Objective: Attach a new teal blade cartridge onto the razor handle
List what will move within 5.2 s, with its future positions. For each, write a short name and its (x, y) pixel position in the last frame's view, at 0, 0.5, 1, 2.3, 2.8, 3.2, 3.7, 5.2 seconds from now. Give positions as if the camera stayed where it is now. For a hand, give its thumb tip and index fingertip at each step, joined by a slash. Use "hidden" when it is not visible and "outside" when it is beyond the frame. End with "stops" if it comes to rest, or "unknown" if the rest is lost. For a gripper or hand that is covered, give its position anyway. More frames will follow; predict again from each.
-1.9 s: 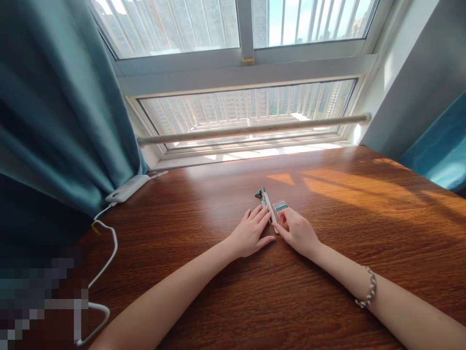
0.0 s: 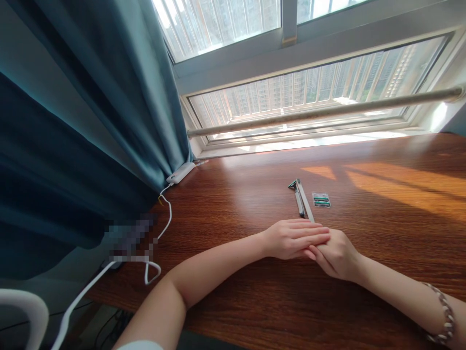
silver and black razor handle: (299, 201) (299, 197) (292, 198) (316, 209) (307, 222) (295, 210) (301, 213) (298, 218)
teal and black blade cartridge: (292, 184) (293, 184) (284, 188) (334, 186) (311, 194) (305, 190) (320, 200) (317, 205)
left hand: (315, 258)/(326, 239) (304, 222)/(310, 210) (301, 220)/(304, 214) (309, 240)/(318, 217) (312, 215)/(321, 211) (300, 202)/(308, 203) (309, 213)/(315, 214) (305, 207)/(300, 226)
right hand: (312, 248)/(311, 255) (309, 224)/(302, 210) (312, 222)/(305, 217) (319, 207)/(316, 207) (306, 224)/(303, 222) (322, 203)/(318, 195) (321, 213)/(315, 197) (320, 215)/(313, 202)

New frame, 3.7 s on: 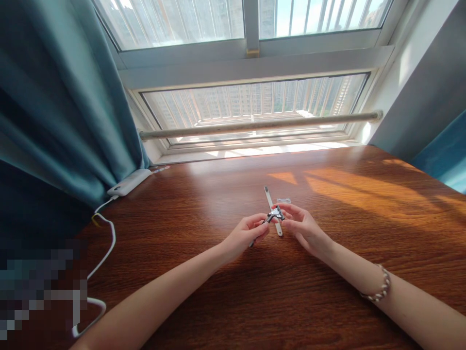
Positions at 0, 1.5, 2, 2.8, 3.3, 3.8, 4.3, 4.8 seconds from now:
silver and black razor handle: (263, 226) (260, 231) (260, 234) (255, 223) (253, 220) (249, 217) (252, 218) (254, 214)
white toothbrush: (272, 208) (272, 208) (272, 208) (272, 208) (272, 208) (272, 208) (272, 204) (294, 187)
teal and black blade cartridge: (280, 212) (277, 217) (278, 219) (284, 207) (272, 220) (269, 224) stops
left hand: (271, 225)/(277, 224) (268, 218)/(264, 238) (269, 219)/(263, 241) (265, 217)/(265, 225) (256, 206)/(260, 216) (252, 204)/(257, 213) (255, 205)/(258, 215) (257, 208)/(263, 211)
right hand: (282, 223)/(277, 207) (281, 226)/(275, 212) (282, 230)/(274, 212) (289, 214)/(281, 202) (271, 230)/(269, 216) (267, 232)/(267, 217) (279, 220)/(277, 212) (300, 208)/(298, 196)

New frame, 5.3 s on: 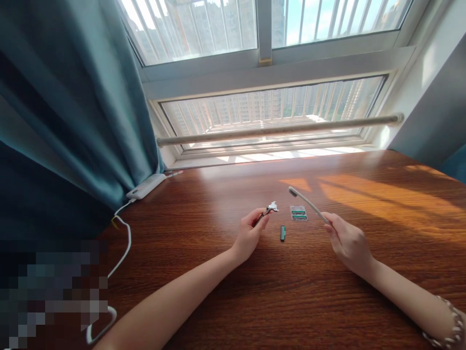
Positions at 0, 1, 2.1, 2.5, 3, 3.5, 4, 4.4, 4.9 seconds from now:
silver and black razor handle: (262, 217) (265, 219) (267, 217) (268, 216) (269, 232) (269, 230) (269, 229) (269, 219) (271, 215)
white toothbrush: (312, 206) (303, 220) (302, 219) (303, 218) (301, 219) (308, 214) (306, 214) (313, 209) (311, 212)
left hand: (269, 217)/(273, 215) (273, 221)/(276, 219) (271, 219)/(274, 213) (273, 220)/(276, 212) (278, 223)/(279, 222) (278, 223)/(277, 221) (276, 222)/(278, 221) (274, 223)/(277, 216) (270, 220)/(274, 210)
right hand: (327, 227)/(321, 218) (322, 230)/(313, 223) (321, 231)/(312, 223) (321, 232)/(312, 223) (319, 234)/(310, 221) (319, 231)/(311, 220) (319, 231)/(311, 222) (323, 226)/(316, 219) (323, 226)/(318, 220)

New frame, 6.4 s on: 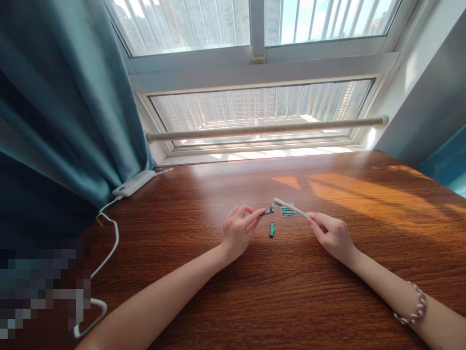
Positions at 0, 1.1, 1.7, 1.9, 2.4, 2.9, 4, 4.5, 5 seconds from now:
silver and black razor handle: (264, 213) (265, 217) (263, 213) (259, 214) (257, 211) (256, 219) (265, 212) stops
white toothbrush: (296, 210) (286, 222) (288, 219) (287, 215) (291, 210) (289, 215) (301, 206) (303, 212) (269, 226)
teal and black blade cartridge: (272, 229) (272, 229) (272, 229) (272, 229) (272, 229) (272, 229) (273, 230) (280, 219) (277, 213)
left hand: (257, 217)/(264, 210) (270, 224)/(273, 221) (263, 217)/(269, 217) (263, 217)/(265, 214) (260, 216)/(264, 215) (259, 216)/(270, 216) (277, 244)/(280, 226) (282, 226)/(281, 210) (276, 215)/(273, 208)
right hand: (309, 222)/(304, 219) (307, 232)/(295, 219) (307, 231)/(296, 216) (307, 231)/(296, 217) (307, 229)/(298, 214) (306, 231)/(297, 216) (312, 218)/(307, 215) (309, 219)/(301, 219) (273, 224)/(275, 222)

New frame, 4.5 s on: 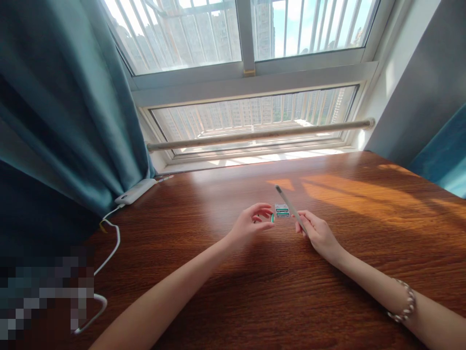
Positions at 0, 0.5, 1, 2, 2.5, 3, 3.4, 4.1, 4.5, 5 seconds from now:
white toothbrush: (293, 211) (261, 224) (261, 231) (261, 234) (255, 230) (259, 225) (269, 221) stops
teal and black blade cartridge: (272, 219) (268, 212) (271, 215) (272, 216) (279, 208) (294, 209) (292, 216) stops
left hand: (274, 225)/(273, 210) (267, 214)/(264, 208) (268, 218)/(266, 212) (268, 217)/(267, 213) (264, 216)/(268, 207) (267, 224)/(258, 206) (271, 223)/(279, 216) (271, 223)/(278, 221) (270, 224)/(277, 227) (270, 223)/(277, 222)
right hand: (299, 217)/(293, 218) (264, 222)/(267, 221) (269, 225)/(270, 210) (273, 221)/(271, 213) (279, 216)/(278, 204) (296, 215)/(291, 207) (294, 222)/(290, 209) (295, 222)/(291, 208) (294, 225)/(289, 210) (293, 224)/(288, 211)

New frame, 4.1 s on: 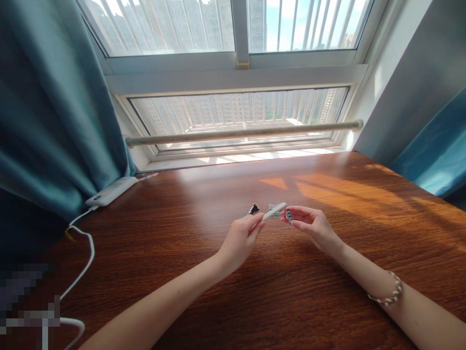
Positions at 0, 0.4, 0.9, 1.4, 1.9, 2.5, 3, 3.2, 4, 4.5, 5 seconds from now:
white toothbrush: (263, 219) (265, 222) (263, 220) (264, 221) (265, 224) (259, 232) (260, 237) (259, 241) (264, 223) (264, 223) (269, 229)
teal and black blade cartridge: (289, 216) (289, 219) (288, 219) (289, 217) (289, 217) (275, 242) (276, 242) (277, 240) (288, 219) (290, 216) (294, 216)
left hand: (267, 225)/(274, 223) (266, 226)/(272, 229) (266, 226)/(273, 224) (266, 226)/(272, 224) (267, 227)/(271, 231) (279, 242)/(271, 246) (278, 239)/(275, 245) (277, 238)/(271, 244) (268, 225)/(272, 235) (267, 225)/(270, 235) (270, 229)/(273, 239)
right hand: (291, 224)/(287, 209) (291, 226)/(285, 211) (290, 226)/(284, 212) (292, 222)/(287, 210) (289, 224)/(286, 211) (280, 251)/(271, 233) (280, 252)/(272, 231) (279, 254)/(274, 230) (288, 228)/(286, 211) (289, 226)/(287, 209) (295, 219)/(288, 210)

